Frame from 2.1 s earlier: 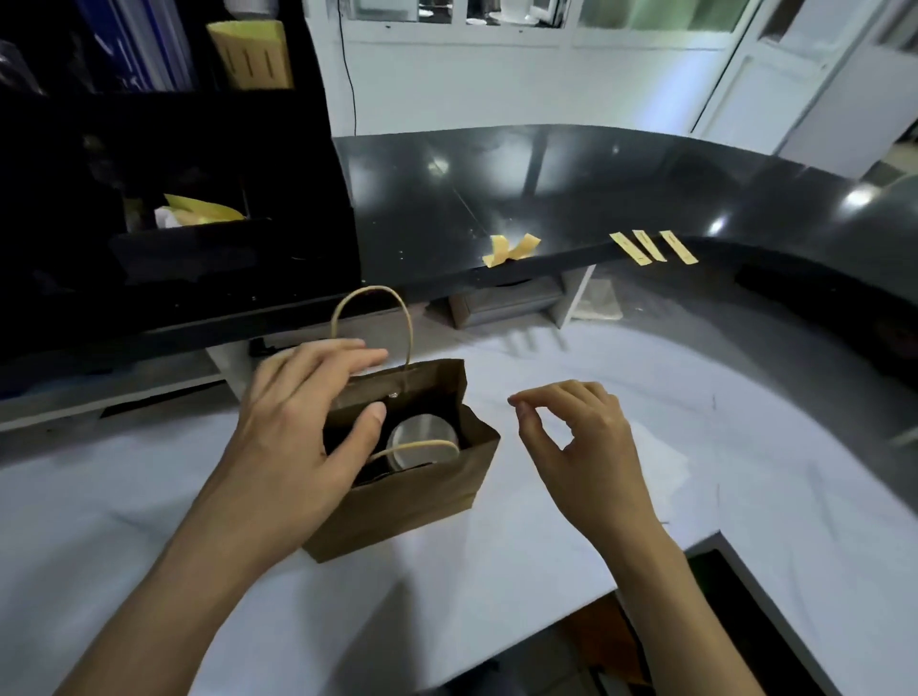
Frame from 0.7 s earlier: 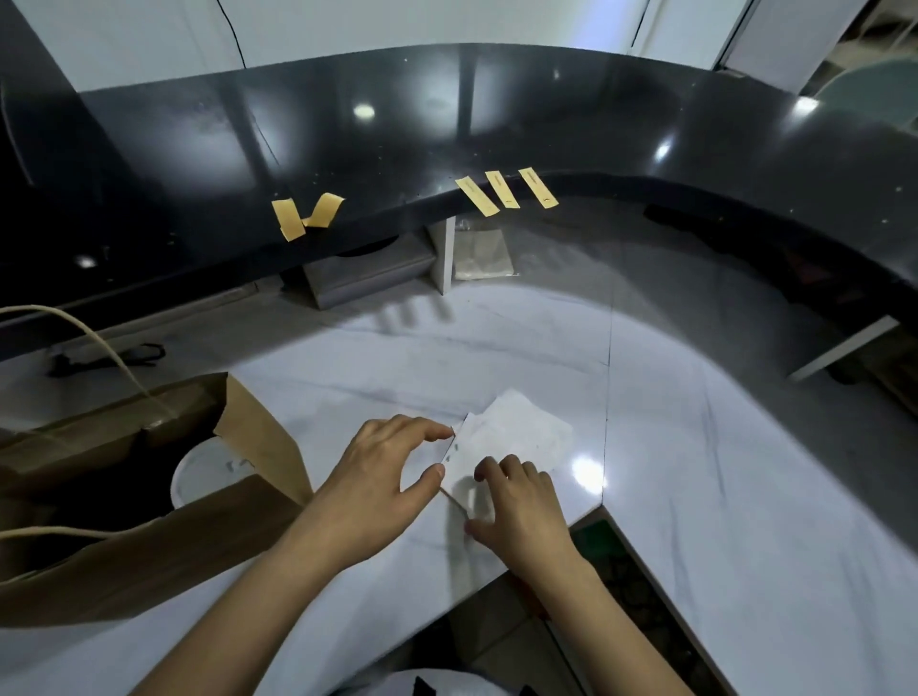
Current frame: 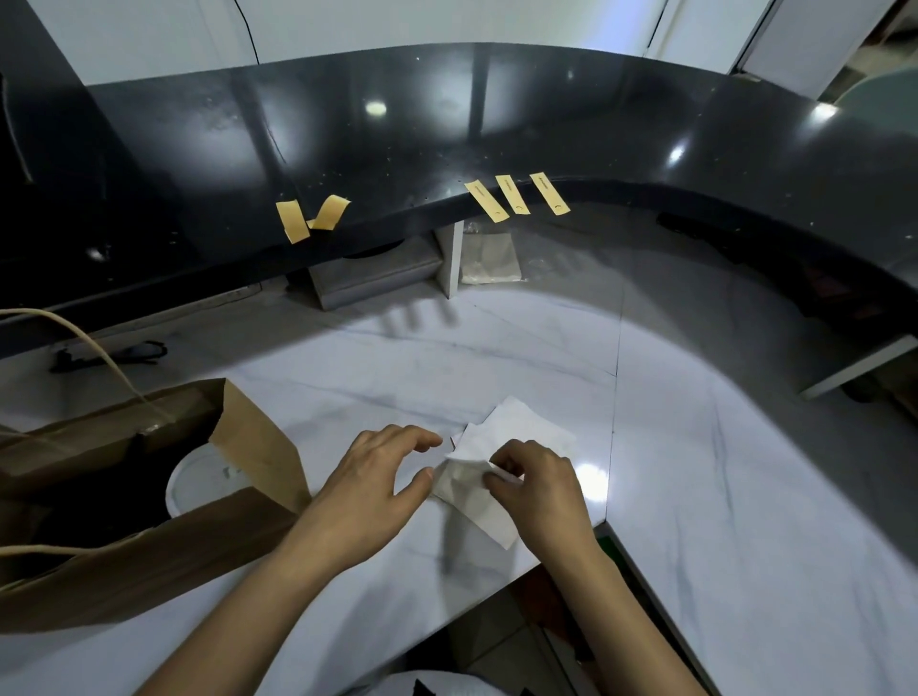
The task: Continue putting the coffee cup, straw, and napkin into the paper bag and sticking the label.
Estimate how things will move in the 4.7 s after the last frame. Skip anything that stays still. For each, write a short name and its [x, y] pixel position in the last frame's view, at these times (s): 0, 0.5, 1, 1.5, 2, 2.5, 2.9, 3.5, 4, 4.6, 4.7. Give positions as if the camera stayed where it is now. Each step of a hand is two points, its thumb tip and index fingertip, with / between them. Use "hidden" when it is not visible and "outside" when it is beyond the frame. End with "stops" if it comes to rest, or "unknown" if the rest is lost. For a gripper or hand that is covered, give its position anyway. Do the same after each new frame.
white paper napkins: [480, 481] [470, 476] [434, 474] [363, 453] [381, 488] [386, 497] [392, 492] [341, 465] [277, 438] [220, 341] [183, 332]
left hand: [431, 466]/[444, 437] [445, 481]/[425, 391] [411, 455]/[418, 441] [317, 442]/[345, 444] [356, 470]/[350, 521] [358, 474]/[357, 523] [349, 468]/[365, 500] [329, 460]/[351, 462] [212, 498]/[250, 435] outside outside
right hand: [490, 474]/[495, 478] [469, 462]/[464, 467] [449, 440]/[456, 431] [429, 414]/[426, 451] [460, 500]/[483, 490] [493, 450]/[486, 461] [417, 450]/[406, 448] [410, 426]/[432, 411] [346, 413]/[332, 385] [241, 344]/[257, 328] [195, 359]/[211, 348]

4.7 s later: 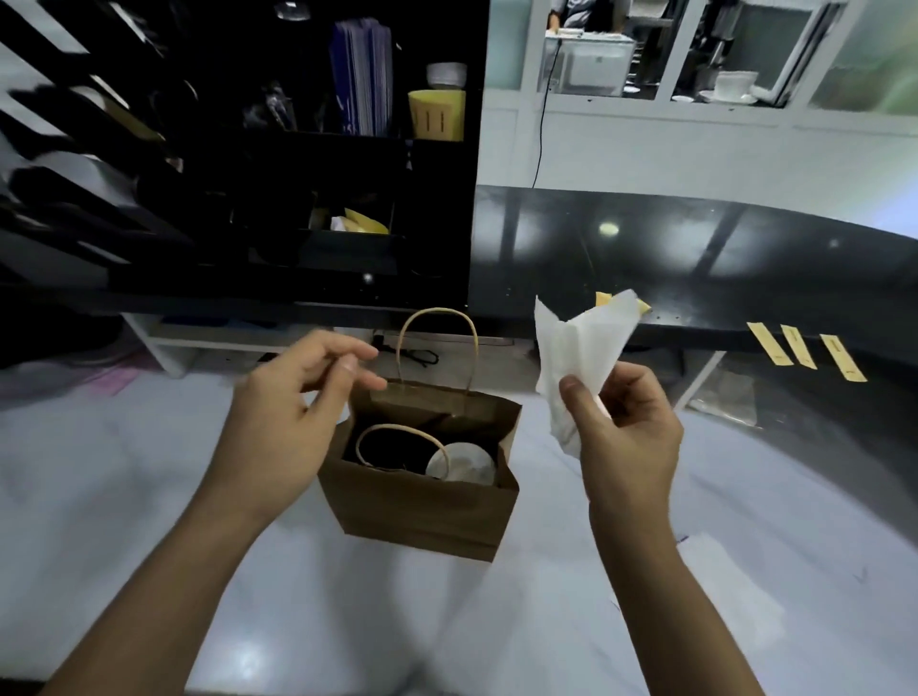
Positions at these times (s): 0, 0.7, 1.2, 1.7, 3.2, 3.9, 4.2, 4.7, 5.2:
brown paper bag with handles: [423, 481] [423, 481] [423, 481] [423, 481] [425, 471] [438, 470] stops
white paper napkins: [581, 359] [392, 422] [392, 434] [447, 433] stops
yellow label sticker: [602, 299] [602, 299] [602, 299] [602, 299] [602, 299] [602, 299] [602, 299] [597, 312] [581, 329]
left hand: [349, 361]/[373, 354] [368, 440]/[384, 382] [362, 432]/[382, 388] [334, 414]/[325, 406] [362, 436]/[374, 407] [368, 436]/[378, 427] stops
right hand: [565, 378]/[587, 376] [429, 433]/[416, 429] [408, 462]/[406, 450] [487, 405]/[508, 435] [498, 454]/[523, 453] [577, 353]/[581, 354] [589, 326]/[608, 314] [629, 296]/[589, 321] [596, 330]/[588, 322]

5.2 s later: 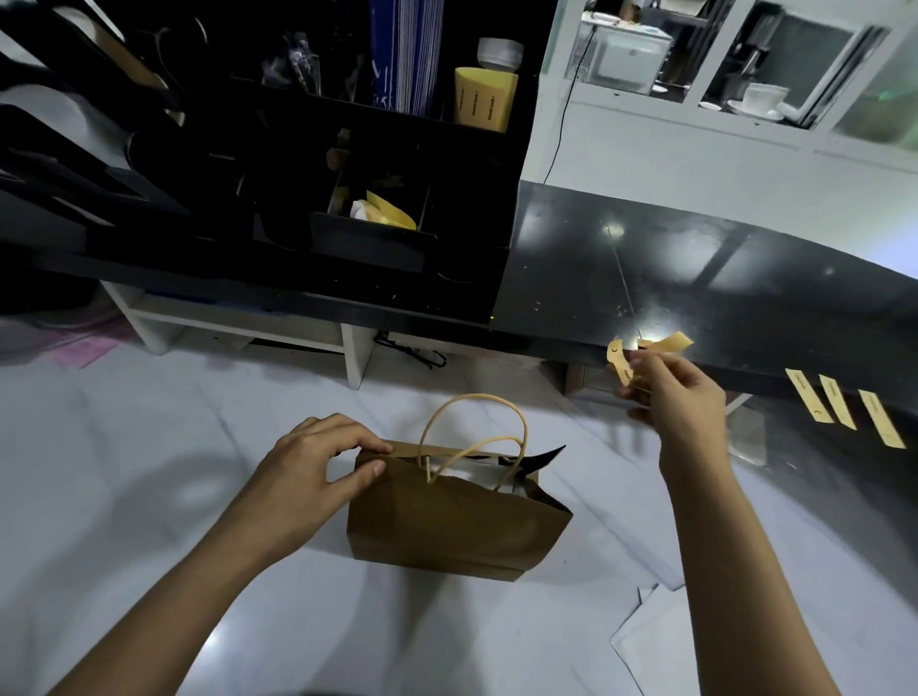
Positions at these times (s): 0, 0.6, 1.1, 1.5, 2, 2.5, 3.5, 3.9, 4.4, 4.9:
brown paper bag with handles: [452, 509] [450, 513] [444, 521] [437, 526] [433, 524] [431, 516] [433, 511] [432, 510] [436, 511] [420, 516]
yellow label sticker: [618, 362] [596, 430] [563, 535] [456, 557] [390, 524] [389, 497] [379, 502] [379, 487] [383, 489] [375, 474]
left hand: [378, 466]/[390, 452] [384, 473]/[399, 442] [384, 470]/[394, 464] [380, 482]/[388, 477] [376, 498]/[380, 489] [372, 500]/[367, 489] [367, 489]/[388, 477] [366, 490]/[386, 479] [377, 483]/[377, 481] [372, 466]/[375, 456]
right hand: [637, 366]/[629, 356] [601, 442]/[605, 425] [558, 548]/[556, 543] [456, 560]/[452, 555] [388, 525]/[430, 542] [385, 491]/[415, 517] [380, 484]/[410, 511] [375, 492]/[403, 513] [390, 499]/[423, 521] [465, 499]/[476, 523]

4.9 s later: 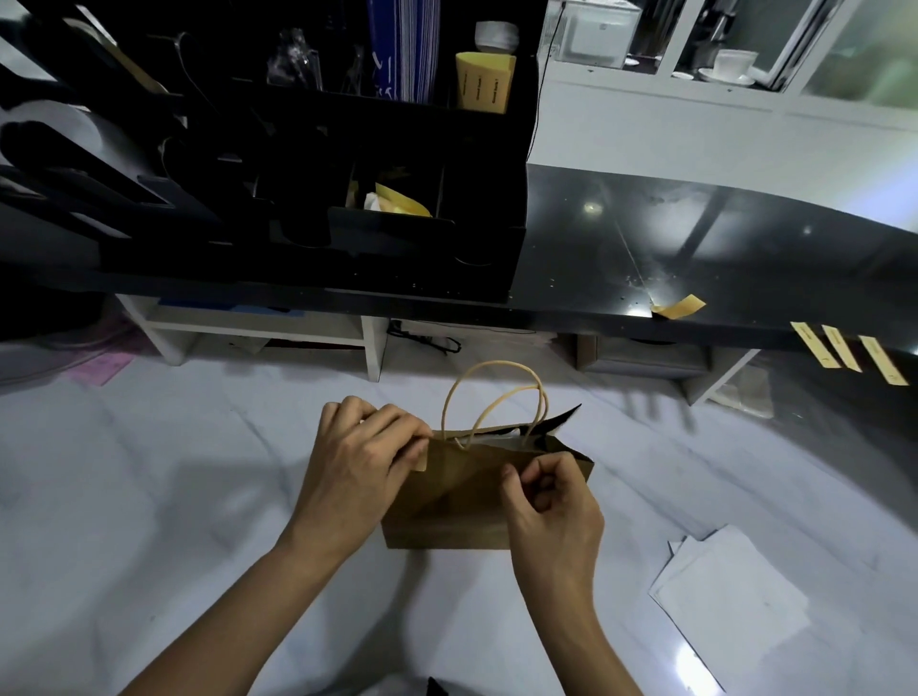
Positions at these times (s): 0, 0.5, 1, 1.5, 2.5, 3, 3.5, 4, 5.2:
brown paper bag with handles: [473, 488] [480, 489] [488, 492] [512, 495] [514, 482] stops
yellow label sticker: [681, 307] [681, 307] [681, 307] [681, 307] [681, 307] [678, 307] [679, 294] [573, 390] [568, 416]
left hand: [420, 446]/[422, 437] [421, 470]/[428, 439] [421, 469]/[423, 428] [521, 480]/[516, 449] [558, 444]/[556, 402] [559, 443]/[553, 410] [562, 442]/[554, 414] [562, 444]/[547, 406] [558, 438]/[558, 379]
right hand: [512, 469]/[527, 489] [567, 457]/[594, 449] [559, 465]/[581, 447] [564, 475]/[584, 453] [636, 385]/[648, 389] [678, 313]/[680, 311] [680, 301]/[686, 300] [582, 402]/[577, 401] [577, 426]/[566, 430]

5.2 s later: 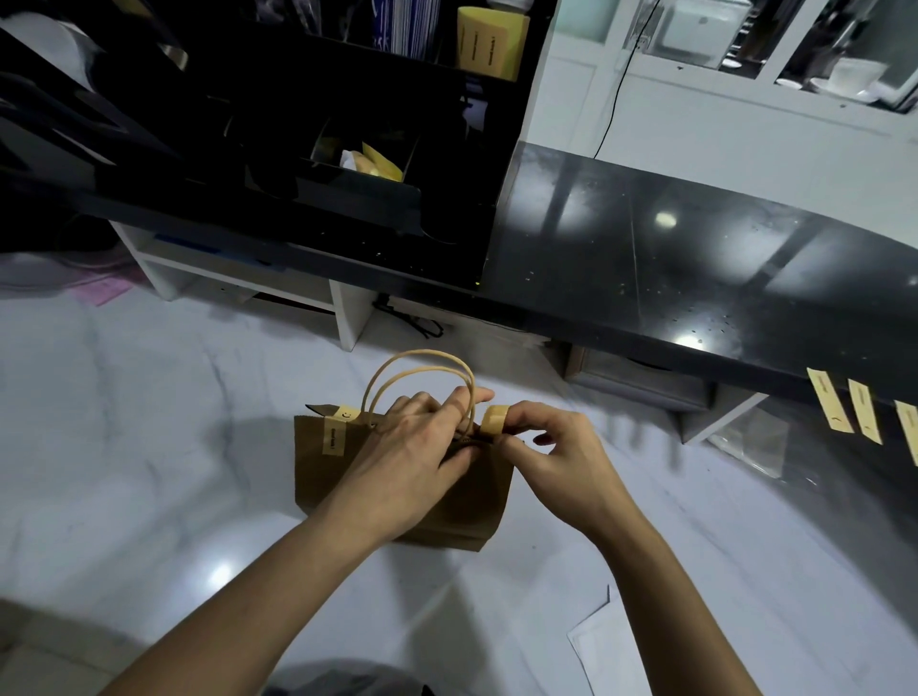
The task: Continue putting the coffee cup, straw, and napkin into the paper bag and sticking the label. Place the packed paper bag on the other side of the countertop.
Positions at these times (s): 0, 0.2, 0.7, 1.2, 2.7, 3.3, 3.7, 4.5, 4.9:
brown paper bag with handles: [407, 482] [407, 481] [407, 481] [408, 483] [414, 490] [402, 489] [395, 481] [392, 495] [457, 581]
yellow label sticker: [493, 420] [490, 434] [488, 453] [494, 456] [490, 466] [482, 464] stops
left hand: [476, 443]/[488, 378] [475, 439]/[485, 374] [481, 439]/[491, 377] [492, 450]/[491, 432] [394, 460]/[413, 447] [311, 472]/[287, 416] [322, 470]/[302, 416] [322, 490]/[328, 428] [378, 559]/[402, 491]
right hand: [500, 434]/[484, 435] [504, 436]/[489, 440] [483, 446]/[502, 438] [490, 463]/[496, 444] [486, 468]/[493, 437] [480, 514]/[512, 454] [459, 513]/[508, 453] [440, 556]/[528, 497] [489, 671]/[628, 651]

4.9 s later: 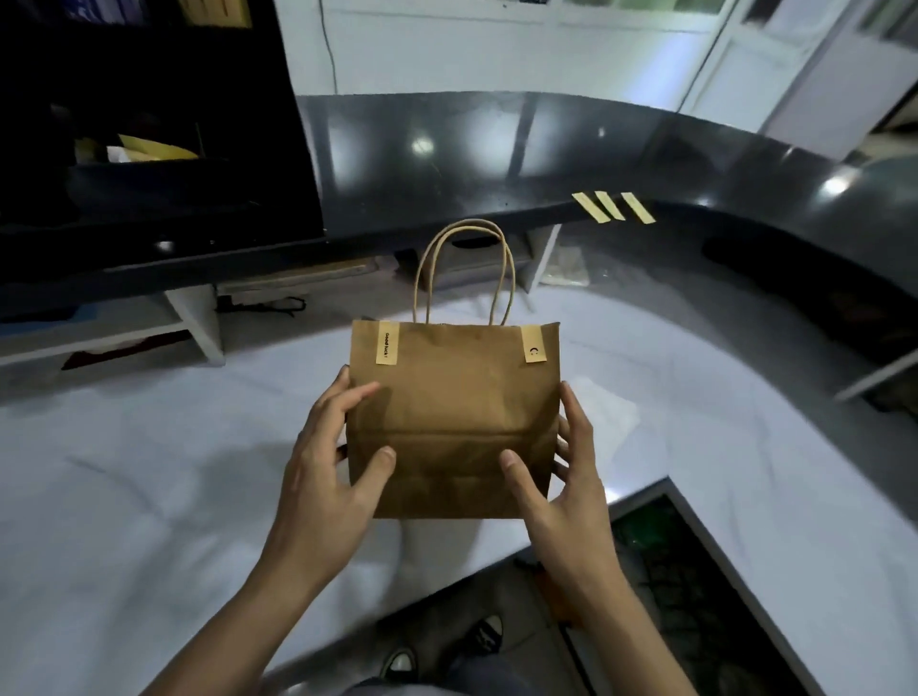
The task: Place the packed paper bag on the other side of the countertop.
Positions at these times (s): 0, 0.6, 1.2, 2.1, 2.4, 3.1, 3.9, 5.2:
brown paper bag with handles: [453, 419] [696, 475] outside outside outside outside outside outside
left hand: [389, 451]/[381, 386] [618, 480]/[641, 414] outside outside outside outside outside outside
right hand: [503, 453]/[567, 385] [744, 532]/[849, 491] outside outside outside outside outside outside

